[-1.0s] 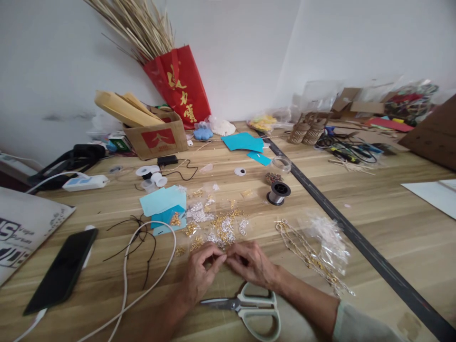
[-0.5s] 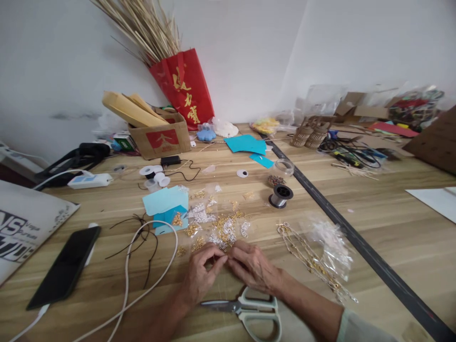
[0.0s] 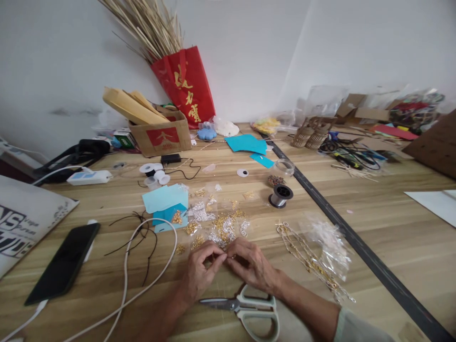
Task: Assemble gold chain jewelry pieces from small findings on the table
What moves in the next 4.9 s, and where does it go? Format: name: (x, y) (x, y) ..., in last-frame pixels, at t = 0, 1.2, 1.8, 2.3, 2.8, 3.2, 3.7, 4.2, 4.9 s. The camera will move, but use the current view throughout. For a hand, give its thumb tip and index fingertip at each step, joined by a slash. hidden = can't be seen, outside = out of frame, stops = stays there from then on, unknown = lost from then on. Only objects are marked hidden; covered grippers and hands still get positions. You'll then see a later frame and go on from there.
thin clear thread with gold findings: (227, 256) (229, 261) (224, 266) stops
left hand: (225, 254)/(223, 264) (226, 263)/(231, 264) (219, 259)/(223, 264) (209, 269)/(211, 271) (202, 253)/(202, 261) (210, 243)/(212, 248) (222, 239)/(222, 243) (222, 233)/(222, 239) (222, 229)/(218, 236)
right hand: (228, 260)/(227, 264) (235, 250)/(235, 254) (235, 246)/(235, 250) stops

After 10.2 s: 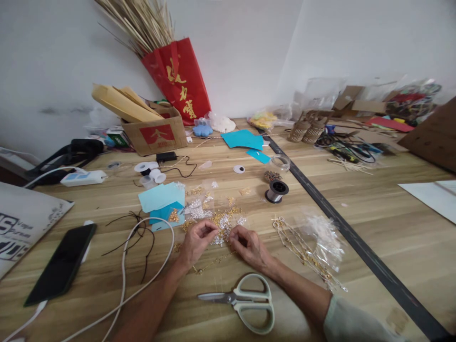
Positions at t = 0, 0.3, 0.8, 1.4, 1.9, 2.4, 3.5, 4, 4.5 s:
tiny bead: (218, 229) (216, 228) (225, 235) (228, 235) hidden hidden hidden hidden hidden
left hand: (219, 231)/(217, 232) (218, 229)/(216, 232) (225, 237)/(225, 236) (226, 239)/(228, 238) (224, 237)/(228, 237) (219, 231)/(222, 233) (216, 229)/(216, 232) (221, 229)/(219, 232) (218, 225)/(216, 229)

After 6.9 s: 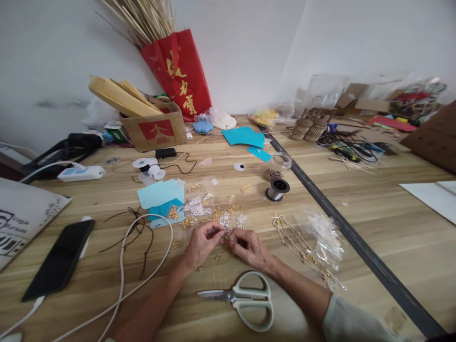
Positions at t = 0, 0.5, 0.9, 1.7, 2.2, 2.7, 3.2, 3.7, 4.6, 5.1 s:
right hand: (232, 245)/(233, 250) (232, 244)/(234, 249) (233, 244)/(234, 248) (231, 244)/(234, 250) (230, 241)/(233, 248) (229, 240)/(232, 248) (229, 239)/(232, 247) (228, 237)/(229, 244) (228, 236)/(230, 240) (229, 235)/(231, 241)

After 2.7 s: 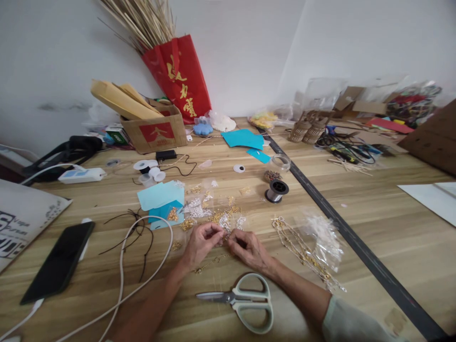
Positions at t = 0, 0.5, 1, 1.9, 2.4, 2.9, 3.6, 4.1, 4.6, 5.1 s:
right hand: (229, 242)/(232, 250) (229, 241)/(232, 249) (228, 239)/(228, 246) (228, 238)/(230, 241) (229, 237)/(230, 242) (229, 236)/(230, 242) (229, 237)/(230, 241) (230, 234)/(227, 239) (230, 238)/(231, 247) (231, 240)/(233, 248)

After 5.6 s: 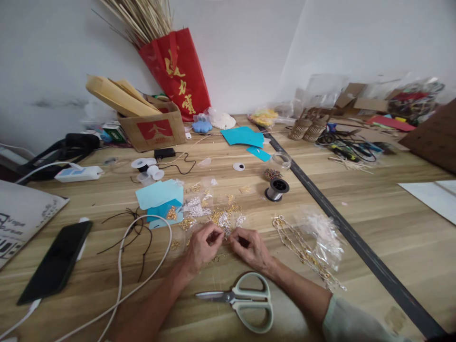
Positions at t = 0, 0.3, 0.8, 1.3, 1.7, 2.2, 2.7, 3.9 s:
right hand: (230, 240)/(233, 248) (231, 241)/(233, 248) (229, 239)/(229, 245) (228, 236)/(224, 227) (229, 236)/(226, 232) (230, 234)/(229, 237) (230, 235)/(225, 235) (230, 236)/(230, 240)

